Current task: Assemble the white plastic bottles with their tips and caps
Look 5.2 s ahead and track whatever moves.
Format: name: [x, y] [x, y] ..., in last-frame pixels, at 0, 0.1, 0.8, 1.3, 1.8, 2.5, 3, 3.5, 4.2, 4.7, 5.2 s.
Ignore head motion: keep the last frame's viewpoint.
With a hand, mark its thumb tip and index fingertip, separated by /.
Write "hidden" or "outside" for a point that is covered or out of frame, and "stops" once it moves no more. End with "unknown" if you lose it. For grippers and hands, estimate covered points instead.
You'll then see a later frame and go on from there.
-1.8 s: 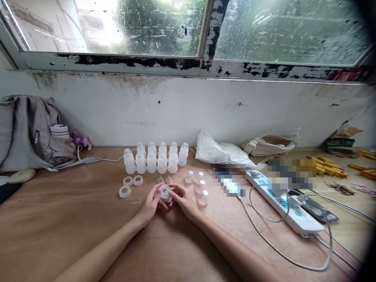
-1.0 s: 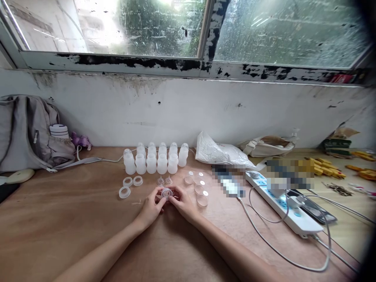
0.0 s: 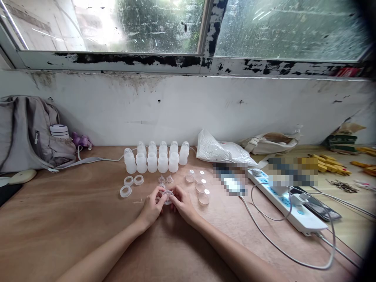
white plastic bottle: [142, 162] [142, 162] [142, 162] [142, 162] [142, 162] [142, 162] [142, 162] [142, 162] [142, 162] [138, 174] [152, 193]
left hand: [167, 194]/[167, 194] [167, 194]/[167, 195] [167, 195]/[166, 199] [166, 198]/[166, 194] [166, 196]/[166, 196] [166, 199]/[165, 197] [165, 193]/[163, 192] [165, 194]/[165, 190] [144, 163]/[142, 159] [139, 169]/[139, 167] [157, 200]/[148, 179]
right hand: [169, 195]/[169, 195] [169, 193]/[169, 195] [168, 195]/[170, 199] [170, 197]/[167, 194] [170, 197]/[170, 200] [170, 200]/[167, 200] [174, 188]/[172, 185] [174, 188]/[175, 191] stops

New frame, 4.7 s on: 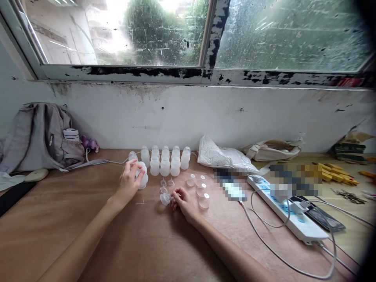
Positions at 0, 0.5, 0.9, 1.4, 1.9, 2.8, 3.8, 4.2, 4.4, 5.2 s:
white plastic bottle: [142, 175] [154, 194] [154, 198] [151, 201] [150, 202] [150, 203] [149, 205] stops
left hand: [143, 172]/[142, 170] [158, 201]/[151, 181] [154, 201]/[155, 190] [153, 202]/[152, 197] [152, 201]/[151, 197] [150, 199]/[151, 198] [150, 199]/[151, 199] [151, 200]/[151, 198] [151, 200]/[151, 199] [150, 196]/[150, 200]
right hand: [173, 191]/[175, 194] [175, 191]/[176, 193] [177, 190]/[177, 191] [177, 190]/[178, 190] [173, 193]/[172, 193] [167, 202]/[168, 192] [165, 207]/[164, 198] [165, 206]/[164, 198] [165, 204]/[166, 206] [165, 209]/[168, 206]

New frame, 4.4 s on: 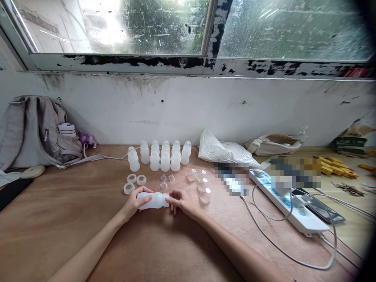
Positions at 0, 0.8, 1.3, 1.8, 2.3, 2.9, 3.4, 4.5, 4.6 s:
white plastic bottle: [151, 201] [151, 201] [151, 205] [160, 209] [160, 201] [159, 211] [148, 200] [146, 199] [145, 198]
screw ring with clear tip: [166, 200] [167, 200] [168, 204] [171, 205] [174, 205] [175, 214] [164, 198] [161, 197] [160, 196]
clear plastic cap: [204, 196] [204, 196] [204, 196] [204, 196] [204, 196] [204, 196] hidden [178, 197] [174, 194]
left hand: [152, 196]/[152, 194] [150, 191]/[151, 195] [149, 204]/[151, 199] [164, 207]/[164, 207] [159, 192]/[158, 195] [154, 204]/[156, 203] [143, 192]/[146, 195] [141, 190]/[143, 194] [141, 189]/[142, 193]
right hand: [166, 199]/[167, 201] [166, 204]/[169, 201] [167, 209]/[168, 209] [164, 230]/[165, 223] [168, 212]/[168, 202] [170, 232]/[171, 224] [198, 195]/[195, 190] [175, 200]/[181, 189] [172, 199]/[178, 187]

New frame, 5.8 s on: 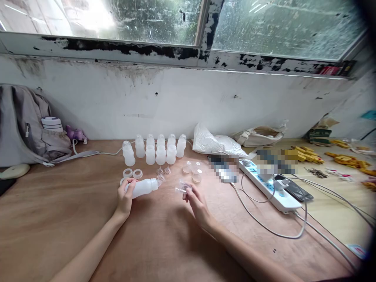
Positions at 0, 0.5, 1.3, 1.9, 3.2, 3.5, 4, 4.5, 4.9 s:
white plastic bottle: [142, 187] [143, 189] [155, 202] [157, 203] [160, 194] [138, 160] [140, 156] stops
screw ring with clear tip: [155, 184] [157, 186] [171, 199] [173, 200] [162, 185] [135, 152] [138, 147] stops
clear plastic cap: [183, 188] [189, 180] [179, 197] [179, 200] [162, 181] [133, 149] [138, 145] stops
left hand: [135, 180]/[137, 183] [138, 182]/[140, 185] [147, 200]/[149, 198] [150, 205]/[152, 201] [164, 203]/[160, 195] [145, 169]/[138, 161] [143, 164]/[136, 155] [143, 166]/[136, 166] [141, 164]/[139, 167]
right hand: [188, 188]/[183, 183] [194, 179]/[190, 177] [183, 195]/[177, 193] [183, 195]/[176, 200] [191, 185]/[187, 182] [192, 182]/[188, 181] [191, 183]/[188, 182] stops

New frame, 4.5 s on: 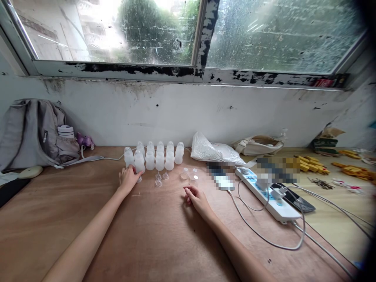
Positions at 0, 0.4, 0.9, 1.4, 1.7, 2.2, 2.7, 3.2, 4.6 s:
white screw ring: [139, 179] [139, 179] [138, 178] [149, 190] [148, 189] [150, 189] [165, 184] [168, 190] [169, 192]
clear silicone tip: [158, 183] [158, 183] [158, 183] [158, 183] [158, 183] [165, 185] [174, 184] [173, 190] [172, 192]
left hand: [142, 171]/[136, 172] [141, 170]/[139, 172] [141, 179]/[137, 175] [151, 193]/[148, 187] [149, 193]/[150, 184] [150, 196]/[152, 185] [166, 187]/[166, 180] [170, 196]/[168, 187] [170, 197]/[170, 186]
right hand: [185, 189]/[184, 189] [185, 189]/[183, 190] [183, 191]/[181, 191] [178, 194]/[177, 195] [165, 188]/[163, 183] [167, 185]/[167, 182] [173, 184]/[173, 181] [173, 195]/[168, 185] [171, 190]/[171, 185]

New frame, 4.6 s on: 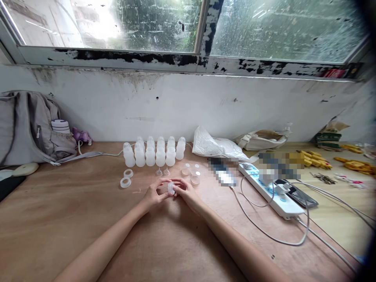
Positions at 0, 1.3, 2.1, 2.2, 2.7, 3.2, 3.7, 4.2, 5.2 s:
left hand: [172, 194]/[171, 183] [170, 191]/[171, 187] [169, 193]/[170, 188] [169, 193]/[170, 188] [167, 194]/[170, 188] [169, 192]/[170, 186] [169, 191]/[169, 191] [172, 190]/[171, 192] [170, 194]/[170, 188]
right hand: [173, 187]/[172, 181] [172, 191]/[173, 188] [173, 191]/[174, 189] [173, 192]/[174, 189] [175, 192]/[174, 190] [173, 190]/[174, 189] [171, 190]/[173, 193] [172, 190]/[174, 193] [174, 193]/[172, 188]

